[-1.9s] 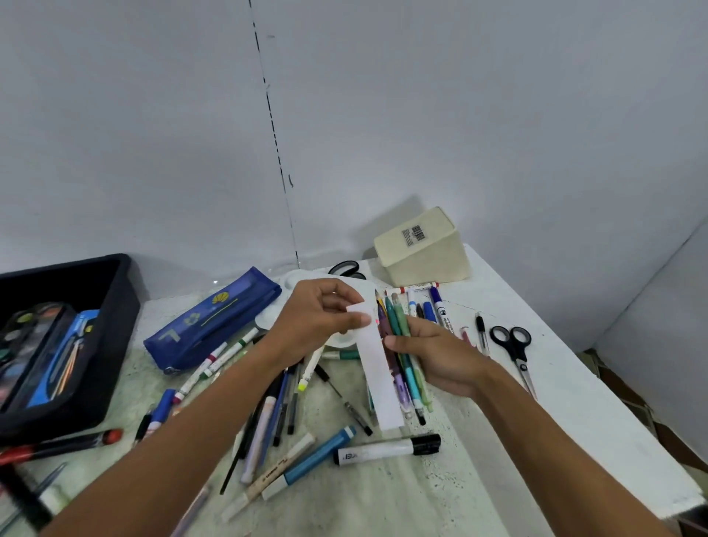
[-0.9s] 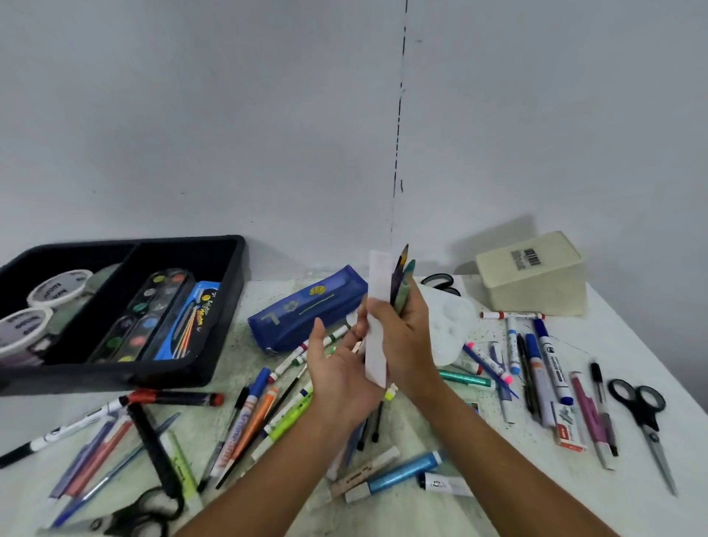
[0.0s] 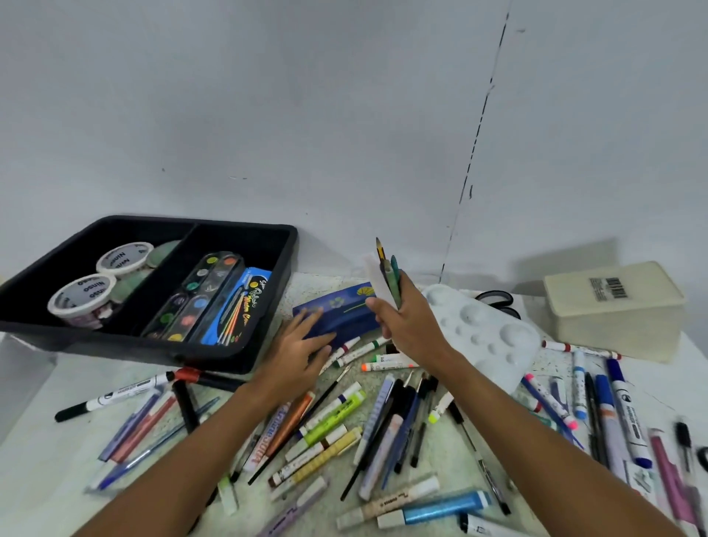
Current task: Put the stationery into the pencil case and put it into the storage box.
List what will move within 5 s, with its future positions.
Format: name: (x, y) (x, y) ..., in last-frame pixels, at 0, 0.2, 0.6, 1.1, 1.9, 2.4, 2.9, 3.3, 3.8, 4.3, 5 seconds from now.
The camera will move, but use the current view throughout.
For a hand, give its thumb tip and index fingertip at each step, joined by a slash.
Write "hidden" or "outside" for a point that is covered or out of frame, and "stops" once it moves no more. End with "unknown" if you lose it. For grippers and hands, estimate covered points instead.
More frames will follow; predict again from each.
bunch of pens and pencils: (389, 279) (388, 267) (355, 244) (350, 300) (360, 300) hidden hidden hidden hidden hidden hidden
white ruler: (381, 285) (377, 267) (340, 243) (339, 311) hidden hidden hidden hidden hidden hidden hidden
blue pencil case: (340, 312) (343, 311) (352, 297) (357, 298) (358, 302) (365, 304) (377, 301) (376, 302) (370, 304) (360, 307) (370, 313)
left hand: (327, 344)/(332, 327) (323, 329)/(322, 312) (328, 309)/(323, 282) (326, 319)/(323, 281) (344, 323)/(329, 285) (336, 327)/(326, 322) (335, 325)/(331, 317) (337, 326)/(332, 316) (339, 322)/(333, 313) (325, 331)/(321, 322) (365, 361)/(362, 348)
right hand: (368, 295)/(373, 279) (367, 283)/(372, 276) (333, 251)/(341, 245) (354, 306)/(349, 295) (388, 312)/(377, 273) (359, 294)/(349, 291) (319, 315)/(326, 312) (330, 304)/(341, 314) (338, 299)/(347, 306) (391, 261)/(395, 268) (359, 317)/(372, 291)

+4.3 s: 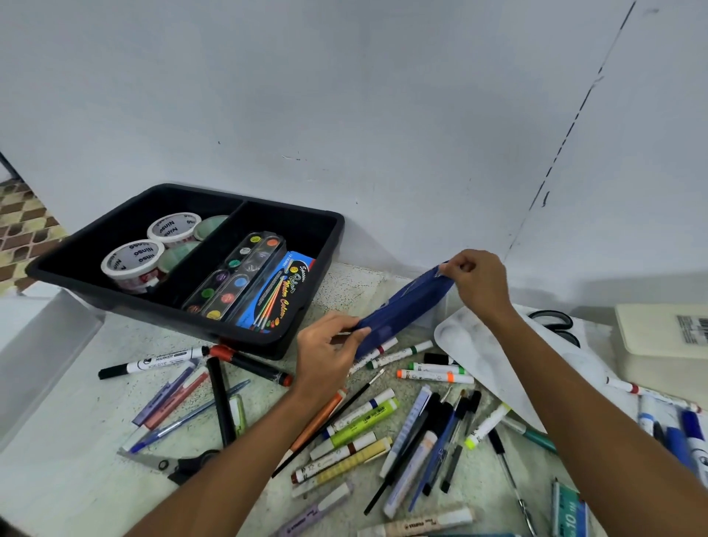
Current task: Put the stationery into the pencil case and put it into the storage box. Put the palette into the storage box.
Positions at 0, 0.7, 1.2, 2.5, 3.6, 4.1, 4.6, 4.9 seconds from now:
blue pencil case: (403, 309) (414, 318) (372, 288) (277, 283) (267, 288) stops
white paint palette: (520, 360) (520, 360) (520, 360) (520, 360) (510, 354) (513, 354) (452, 291) (405, 280)
left hand: (364, 330)/(360, 321) (404, 369)/(402, 354) (368, 299)/(341, 249) (277, 309)/(278, 264) (470, 371)/(460, 324) (465, 359)/(451, 321) (452, 250)/(444, 258) (351, 257)/(369, 231)
right hand: (442, 265)/(445, 273) (401, 320)/(417, 294) (376, 299)/(394, 251) (298, 282)/(314, 261) (517, 412)/(575, 361) (570, 395)/(635, 364) (468, 333)/(534, 276) (436, 286)/(454, 255)

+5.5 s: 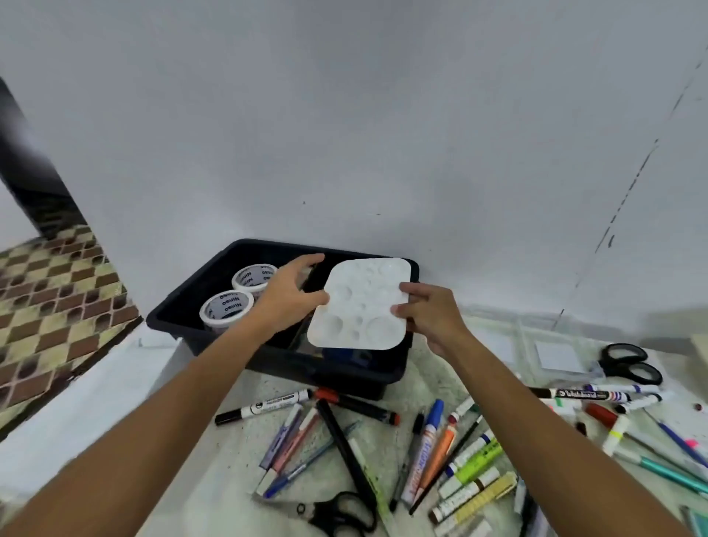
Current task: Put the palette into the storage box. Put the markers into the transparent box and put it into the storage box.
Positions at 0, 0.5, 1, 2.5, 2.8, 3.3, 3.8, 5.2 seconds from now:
white paint palette: (361, 303) (340, 320) (338, 322) (347, 322) stops
small white marker with red ends: (461, 410) (461, 410) (461, 410) (461, 410) (461, 410) (478, 389) (464, 384) (473, 349)
small white marker with dark green ends: (495, 392) (495, 392) (495, 392) (495, 392) (495, 392) (498, 392) (503, 396) (477, 351)
left hand: (325, 294)/(322, 256) (350, 352)/(350, 309) (367, 329)/(365, 296) (488, 387)/(466, 359) (484, 388)/(465, 357) (480, 398)/(480, 372) (462, 382)/(468, 339) (475, 354)/(467, 346)
right hand: (390, 313)/(399, 290) (367, 323)/(376, 305) (420, 314)/(419, 305) (591, 396)/(586, 387) (572, 389)/(565, 384) (491, 379)/(523, 382) (492, 374)/(505, 365) (472, 351)/(465, 328)

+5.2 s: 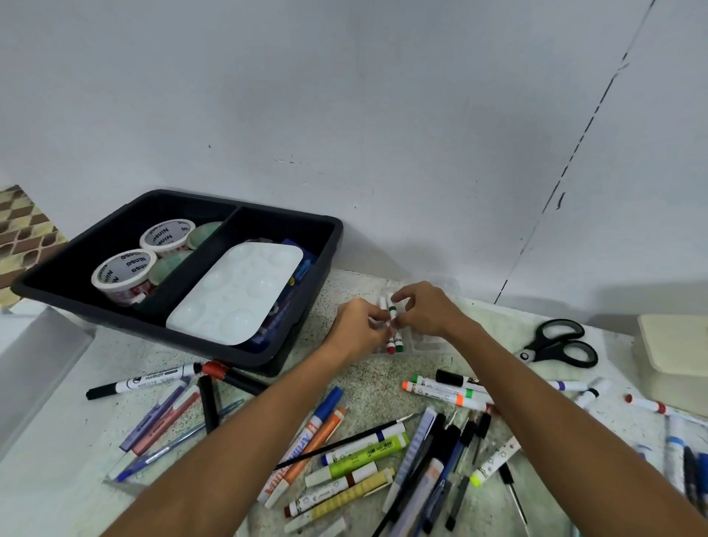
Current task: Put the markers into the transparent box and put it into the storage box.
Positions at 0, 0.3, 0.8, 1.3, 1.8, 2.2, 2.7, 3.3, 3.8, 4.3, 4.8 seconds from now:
small white marker with light green ends: (446, 386) (446, 386) (446, 386) (446, 386) (446, 386) (449, 388) (408, 354) (369, 325) (372, 328) stops
small white marker with orange ends: (442, 395) (442, 395) (442, 395) (442, 395) (442, 395) (467, 409) (436, 398) (399, 335) (386, 332) (381, 334) (381, 335)
left hand: (393, 328)/(388, 319) (394, 329)/(390, 316) (396, 340)/(386, 309) (405, 375)/(403, 362) (448, 385)/(448, 379) (442, 396)/(447, 387) (407, 366)/(405, 335) (382, 338)/(365, 284) (388, 340)/(369, 285) (371, 339)/(372, 310) (376, 342)/(372, 313)
right hand: (392, 324)/(393, 298) (395, 326)/(392, 296) (400, 330)/(396, 303) (423, 348)/(415, 346) (485, 399)/(483, 384) (462, 407)/(476, 394) (463, 395)/(459, 379) (412, 300)/(420, 291) (378, 301)/(381, 294) (376, 331)/(375, 303) (380, 336)/(376, 302)

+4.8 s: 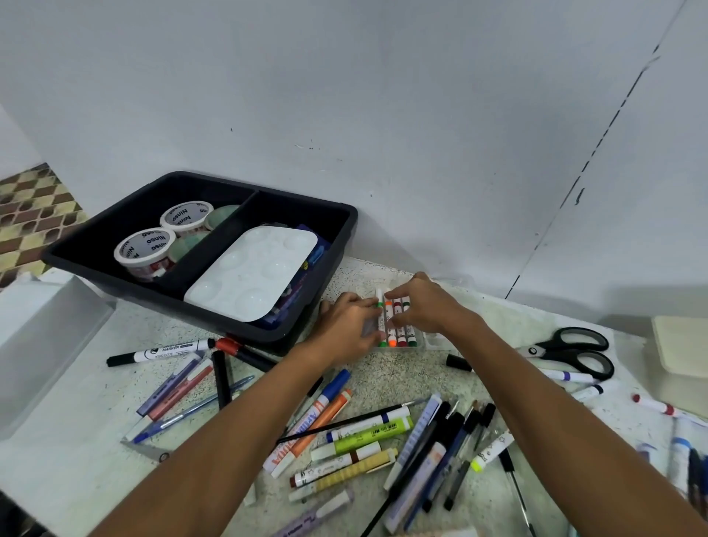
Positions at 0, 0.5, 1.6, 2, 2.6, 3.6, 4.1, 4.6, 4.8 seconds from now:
small white marker with dark blue ends: (368, 424) (368, 424) (374, 386) (338, 366) (335, 365) (338, 352) (361, 312) (371, 323) (373, 322)
small white marker with brown ends: (335, 465) (335, 465) (335, 465) (335, 465) (328, 463) (393, 376) (380, 316) stops
left hand: (385, 330)/(382, 301) (386, 329)/(385, 314) (355, 391)/(353, 393) (331, 382)/(333, 372) (327, 383)/(331, 368) (339, 366)/(337, 307) (365, 317)/(362, 295) (365, 331)/(369, 304) (368, 333)/(374, 311)
right hand: (389, 323)/(387, 290) (391, 318)/(388, 296) (385, 429)/(380, 431) (365, 452)/(385, 448) (336, 446)/(373, 451) (399, 345)/(401, 327) (380, 283)/(385, 280) (374, 291)/(377, 280) (379, 298)/(374, 285)

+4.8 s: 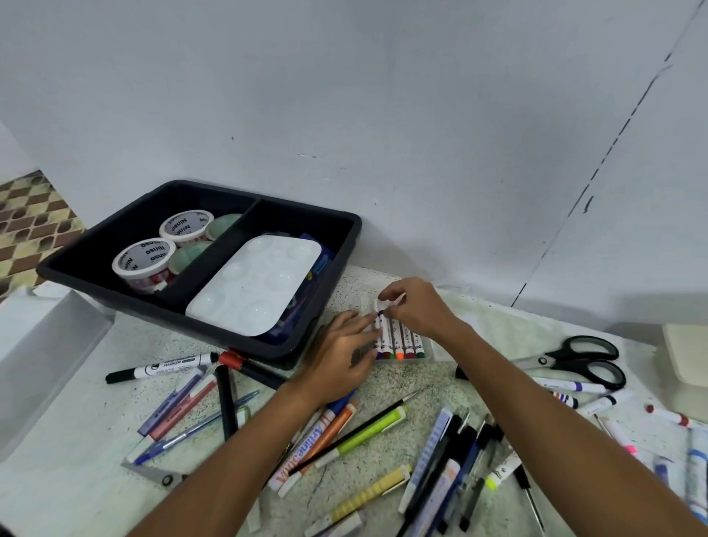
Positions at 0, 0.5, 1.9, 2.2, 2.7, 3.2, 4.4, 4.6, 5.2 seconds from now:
small white marker with dark blue ends: (379, 333) (378, 334) (366, 318) (367, 327) (367, 329) (365, 321) (365, 321) (365, 321) hidden
small white marker with yellow ends: (503, 471) (503, 471) (503, 471) (503, 471) (503, 471) (503, 471) (550, 464) (549, 462) (456, 353)
small white marker with black ends: (601, 404) (601, 404) (601, 404) (601, 404) (601, 404) (601, 404) (593, 407) (589, 410) (519, 336)
left hand: (375, 345)/(381, 322) (381, 353)/(377, 327) (367, 341)/(371, 322) (367, 349)/(368, 324) (371, 354)/(370, 329) (385, 358)/(383, 328) (514, 436)/(528, 402) (515, 430)/(526, 393) (439, 342)/(438, 299)
right hand: (384, 308)/(379, 295) (368, 316)/(373, 285) (374, 321)/(372, 303) (370, 340)/(371, 302) (371, 343)/(373, 299) (413, 332)/(411, 310) (572, 410)/(632, 401) (569, 412)/(629, 398) (524, 316)/(526, 296)

